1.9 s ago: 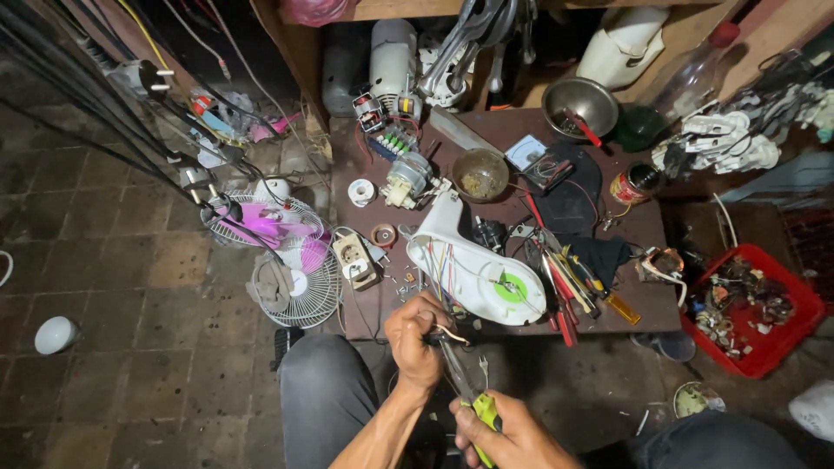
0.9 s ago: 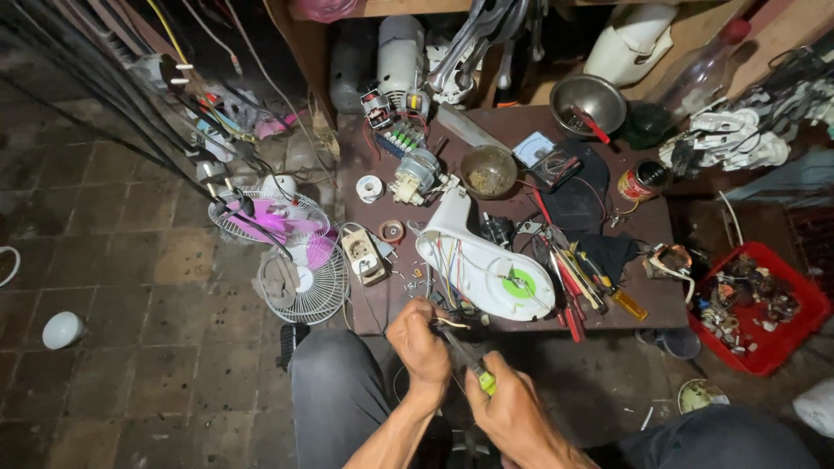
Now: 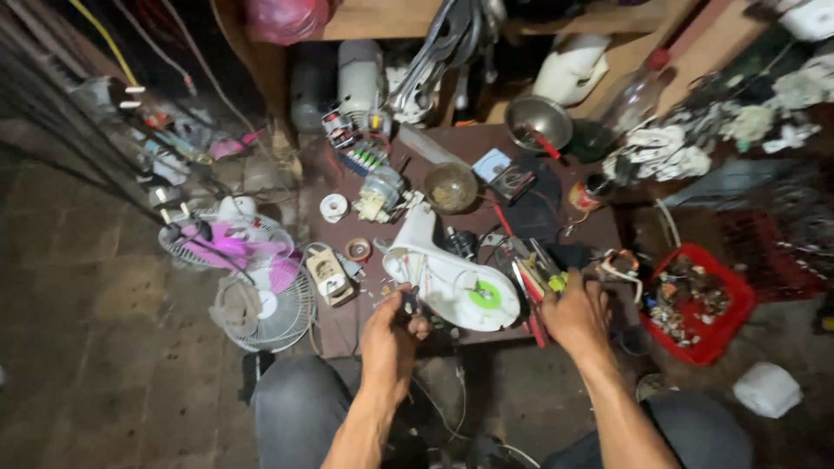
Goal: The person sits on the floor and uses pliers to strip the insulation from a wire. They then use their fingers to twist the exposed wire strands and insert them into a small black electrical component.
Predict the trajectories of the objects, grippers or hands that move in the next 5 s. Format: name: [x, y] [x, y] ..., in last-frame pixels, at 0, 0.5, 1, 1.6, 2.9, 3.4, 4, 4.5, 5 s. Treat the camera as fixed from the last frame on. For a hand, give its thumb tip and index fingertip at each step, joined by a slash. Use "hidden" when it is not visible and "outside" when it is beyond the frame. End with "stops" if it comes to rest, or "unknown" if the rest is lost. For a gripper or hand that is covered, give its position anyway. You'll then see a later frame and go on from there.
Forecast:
pliers with green and black handles: [553, 274] [557, 257] [563, 264] stops
small black electrical component: [409, 304] [418, 298] [423, 292] [448, 297] [446, 312] [450, 310] [442, 319] stops
slim cream-handled tool: [525, 276] [525, 276] [530, 266] [479, 316] [490, 333] [488, 332] [484, 331] [476, 334] [475, 341]
left hand: [397, 297]/[410, 289] [400, 298]/[417, 283] [411, 289]/[426, 278] [440, 301]/[458, 287] [470, 317]/[462, 303] [466, 317]/[461, 304] [475, 320]/[462, 319] [473, 320]/[459, 327] [467, 325]/[461, 328]
right hand: [551, 296]/[573, 271] [550, 267]/[566, 253] [541, 283]/[537, 271] [491, 337]/[476, 306] [479, 361]/[464, 319] [478, 365]/[467, 320] [492, 359]/[471, 318] [487, 364]/[471, 317] [483, 364]/[468, 319]

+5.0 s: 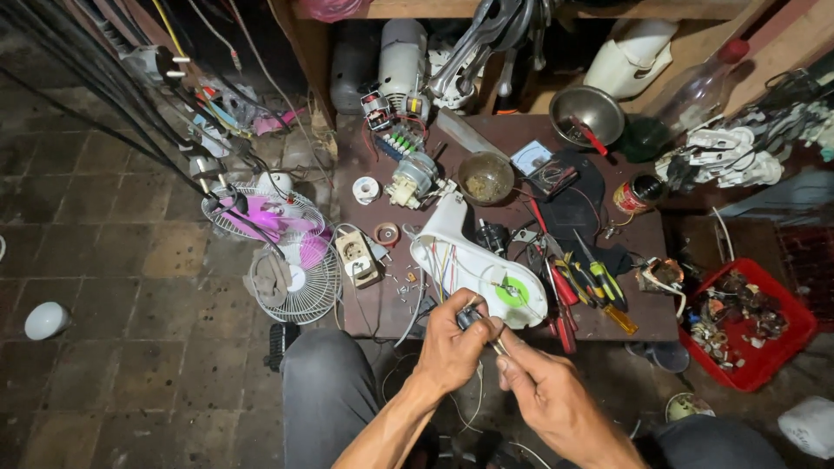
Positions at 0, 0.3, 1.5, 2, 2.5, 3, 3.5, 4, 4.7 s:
left hand: [490, 323]/[483, 325] [498, 316]/[485, 317] [491, 321]/[483, 322] [488, 325]/[482, 322] [487, 317]/[482, 306] [487, 316]/[482, 301] [494, 319]/[493, 312] [500, 311]/[497, 310] [501, 323]/[496, 321]

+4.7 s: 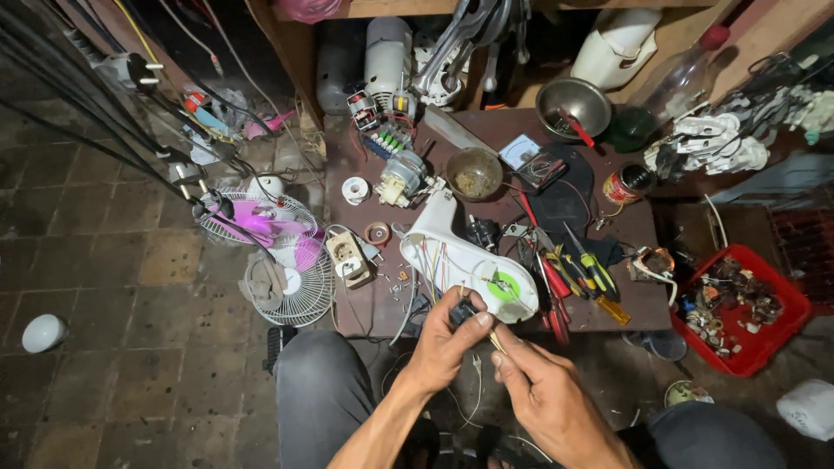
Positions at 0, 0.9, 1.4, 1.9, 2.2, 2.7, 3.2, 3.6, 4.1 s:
right hand: [500, 361]/[489, 318] [493, 365]/[482, 329] [502, 360]/[492, 317] [505, 361]/[497, 319] [505, 352]/[490, 321] [510, 353]/[502, 319] [512, 353]/[504, 318] [532, 350]/[508, 319] [511, 356]/[504, 323]

